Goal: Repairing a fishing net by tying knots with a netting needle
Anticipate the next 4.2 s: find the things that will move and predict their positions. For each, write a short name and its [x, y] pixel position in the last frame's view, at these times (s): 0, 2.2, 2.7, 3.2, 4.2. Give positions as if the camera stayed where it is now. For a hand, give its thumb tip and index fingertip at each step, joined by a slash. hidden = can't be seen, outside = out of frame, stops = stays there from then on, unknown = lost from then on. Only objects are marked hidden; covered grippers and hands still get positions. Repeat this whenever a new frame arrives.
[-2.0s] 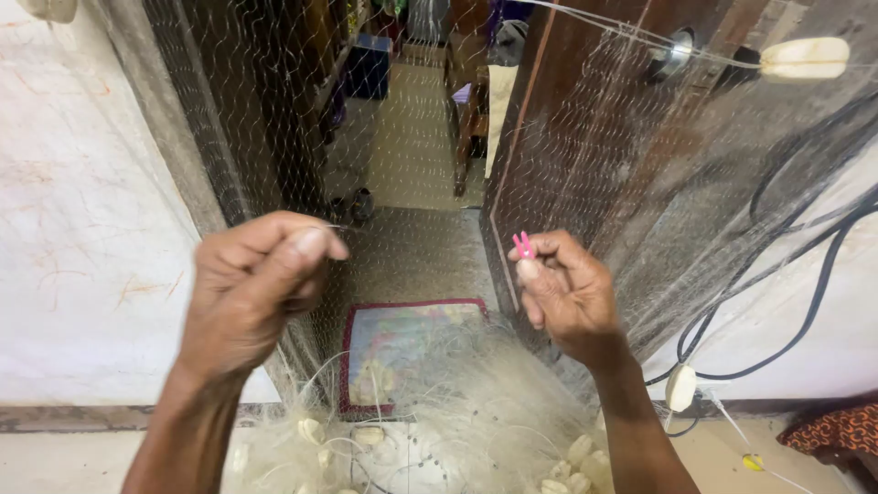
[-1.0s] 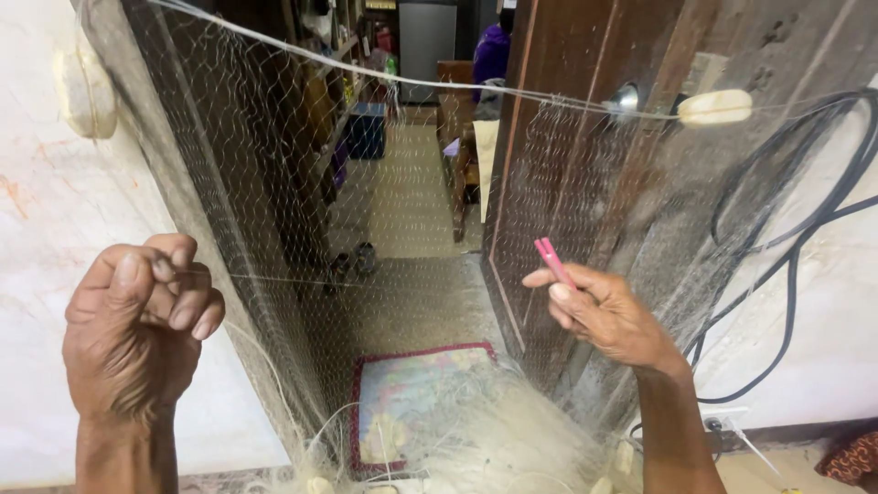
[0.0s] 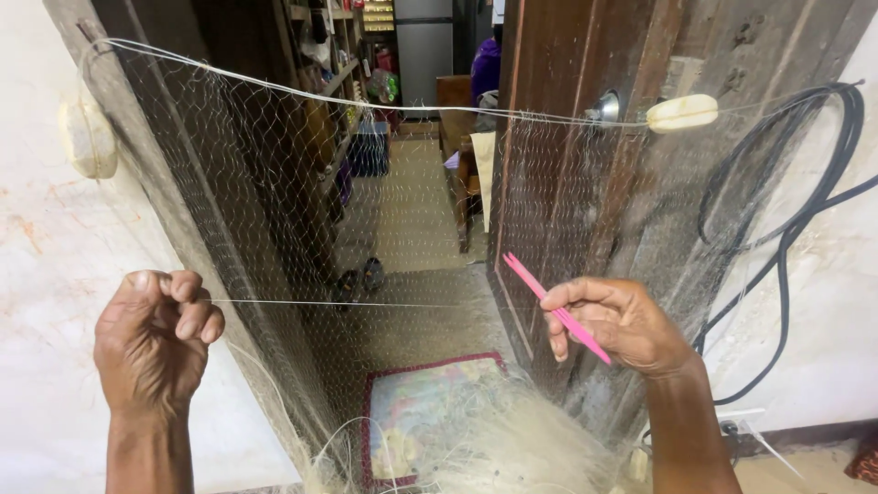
pink netting needle: [557, 309] [655, 226] [652, 255] [605, 252] [564, 270]
nylon fishing net with floats: [446, 281] [446, 281] [446, 281] [446, 281] [429, 259]
right hand: [580, 331]/[543, 308] [621, 242]/[639, 245] [620, 267]/[638, 279] [580, 270]/[582, 258] [532, 284]/[536, 274]

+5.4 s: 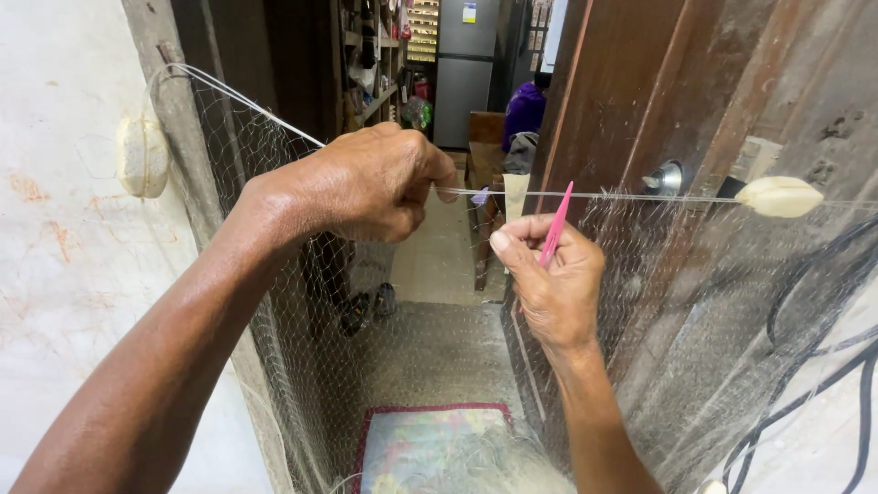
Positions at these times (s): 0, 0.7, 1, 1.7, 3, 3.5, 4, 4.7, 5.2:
pink netting needle: [554, 233] [546, 234] [534, 226] [538, 224] [541, 246] [517, 241] [488, 233] [501, 224] [498, 213]
nylon fishing net with floats: [453, 316] [449, 316] [442, 314] [458, 325] [461, 329] [451, 322] [428, 318] stops
left hand: [420, 216]/[442, 210] [382, 222]/[402, 225] [385, 221]/[403, 225] [437, 259]/[462, 221] [426, 284]/[449, 239] [373, 274]/[402, 219] [371, 273]/[381, 241] [375, 280]/[391, 244] [377, 273]/[390, 251]
right hand: [496, 237]/[506, 232] [495, 235]/[503, 232] [484, 226]/[490, 223] [489, 227]/[496, 227] [493, 249]/[497, 244] [468, 239]/[474, 239] [444, 232]/[449, 230] [458, 225]/[463, 223] [460, 215]/[457, 221]

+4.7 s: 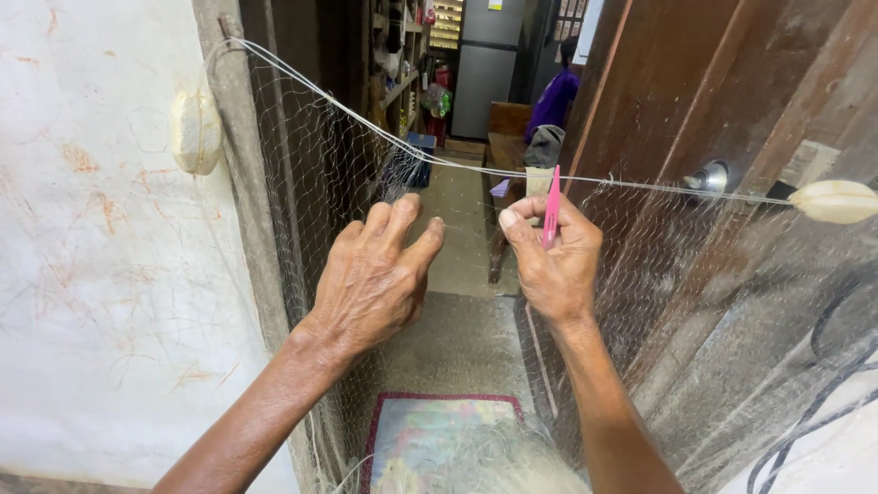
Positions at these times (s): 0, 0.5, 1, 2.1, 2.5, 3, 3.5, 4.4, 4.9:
pink netting needle: [551, 213] [552, 201] [551, 200] [539, 217] [504, 204] [496, 195] [498, 200] [497, 204] [500, 208]
nylon fishing net with floats: [466, 309] [470, 307] [460, 306] [453, 312] [450, 309] [445, 312] [446, 310] [449, 309] [454, 309]
left hand: [417, 264]/[437, 228] [422, 257]/[436, 235] [421, 260]/[441, 225] [427, 259]/[426, 252] [420, 259]/[419, 252] [413, 261]/[414, 255] [416, 255]/[416, 249] [415, 252]/[435, 216] [418, 256]/[442, 215]
right hand: [506, 211]/[511, 210] [510, 202]/[507, 207] [513, 190]/[511, 196] [493, 207]/[497, 209] [461, 220]/[458, 204] [451, 206]/[449, 199] [461, 198]/[458, 203] stops

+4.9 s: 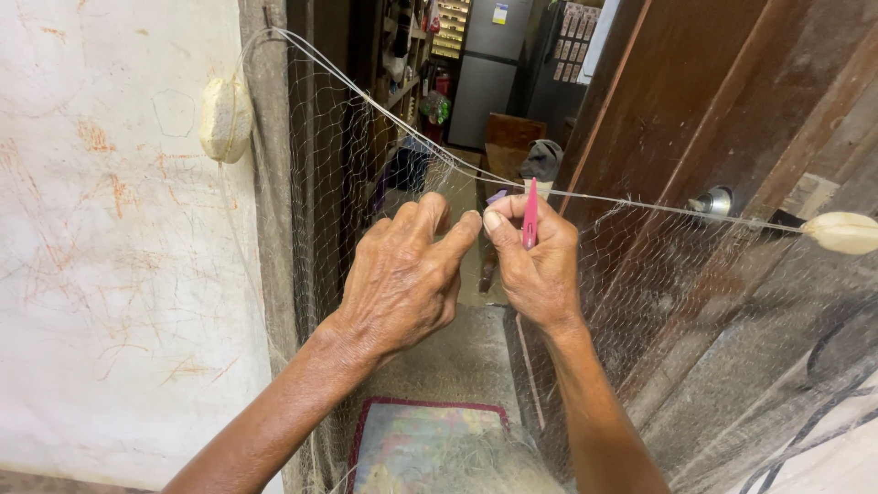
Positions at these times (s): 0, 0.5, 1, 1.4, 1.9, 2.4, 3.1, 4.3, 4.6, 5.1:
pink netting needle: [531, 218] [536, 215] [537, 219] [536, 227] [533, 232] [532, 236] [636, 219] [502, 214] [508, 212] [508, 236]
nylon fishing net with floats: [480, 316] [482, 317] [476, 314] [475, 315] [470, 317] [468, 320] [466, 312] [462, 310] [463, 312] [470, 312]
left hand: [447, 261]/[476, 221] [448, 262]/[477, 223] [446, 247]/[476, 209] [458, 232]/[472, 201] [467, 203]/[472, 200] [461, 199]/[466, 201] [458, 204]/[464, 197] [451, 215]/[466, 196] [452, 216]/[464, 196] [456, 218]/[471, 193]
right hand: [491, 213]/[488, 216] [496, 210]/[493, 211] [494, 216]/[494, 214] [494, 223]/[492, 221] [492, 226]/[490, 225] [490, 228]/[487, 229] [649, 223]/[608, 184] [504, 222]/[485, 213] [511, 215]/[490, 201] [483, 234]/[483, 232]

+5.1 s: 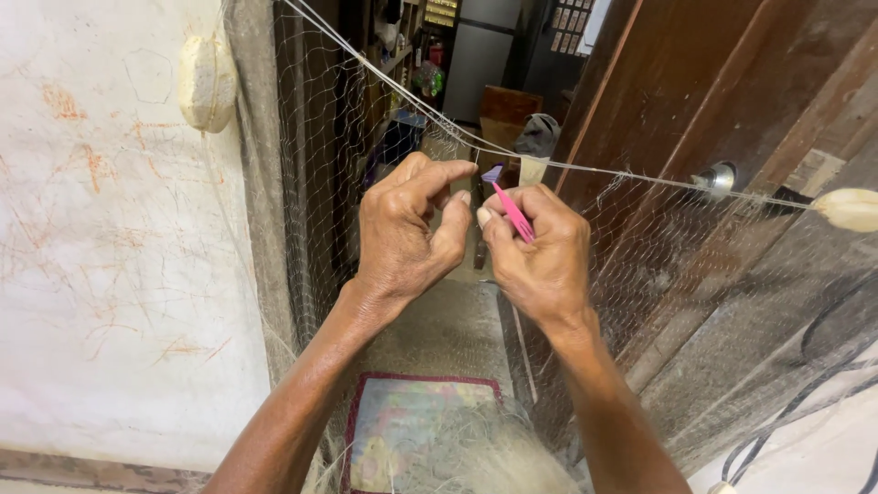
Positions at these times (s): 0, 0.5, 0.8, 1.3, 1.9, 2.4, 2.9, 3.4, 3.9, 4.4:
pink netting needle: [514, 215] [518, 224] [520, 227] [537, 231] [599, 189] [529, 208] [517, 210] [552, 222] [644, 236] [638, 257]
nylon fishing net with floats: [473, 295] [488, 292] [476, 292] [480, 295] [476, 297] [473, 295] [472, 296] [451, 295] [423, 319] [430, 358]
left hand: [459, 195]/[476, 169] [466, 194]/[485, 163] [472, 177]/[476, 160] [468, 182]/[479, 163] [469, 181]/[478, 187] [475, 177]/[479, 183] [465, 192]/[463, 160] [390, 335]/[395, 315] outside outside/[410, 469]
right hand: [487, 212]/[488, 210] [491, 215]/[494, 222] [484, 218]/[484, 222] [495, 222]/[500, 232] [596, 205]/[571, 190] [534, 212]/[526, 206] [488, 210]/[499, 175] [515, 209]/[513, 214] [593, 219]/[605, 218] [664, 244]/[659, 264]

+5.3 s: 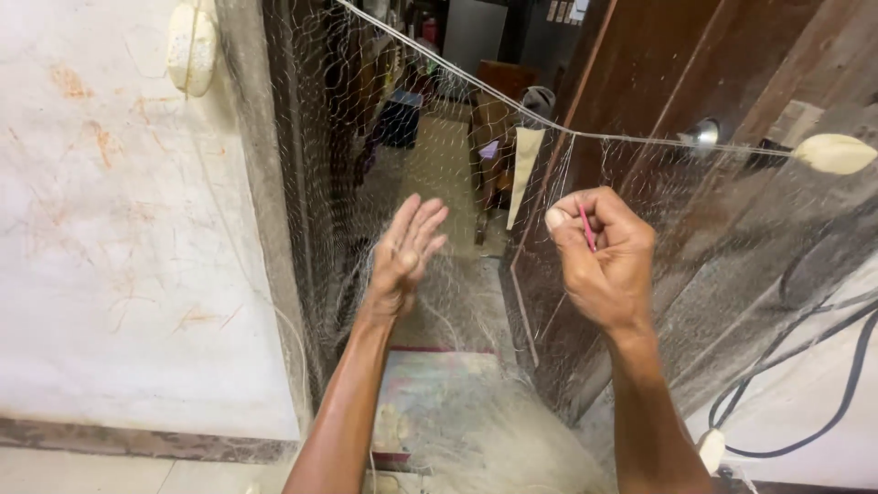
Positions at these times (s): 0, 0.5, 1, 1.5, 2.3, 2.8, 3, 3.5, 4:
pink netting needle: [589, 231] [583, 234] [598, 227] [576, 217] [552, 213] [543, 214] [552, 211] [532, 192] [543, 193]
nylon fishing net with floats: [473, 288] [505, 285] [524, 243] [505, 228] [473, 232] [473, 232] [474, 231] [459, 228] [479, 235]
left hand: [414, 254]/[416, 194] [527, 160]/[510, 128] [447, 134]/[491, 134] [473, 116]/[480, 115] [468, 140]/[471, 136] [439, 139]/[450, 141] [444, 148]/[450, 152] [443, 159]/[453, 167] [468, 156]/[482, 140]
right hand: [557, 213]/[553, 214] [561, 208]/[560, 213] [566, 201]/[562, 208] [542, 194]/[540, 198] [514, 192]/[512, 197] [505, 196]/[505, 199] [513, 205]/[519, 182] [481, 202]/[492, 171] [499, 185]/[501, 195]

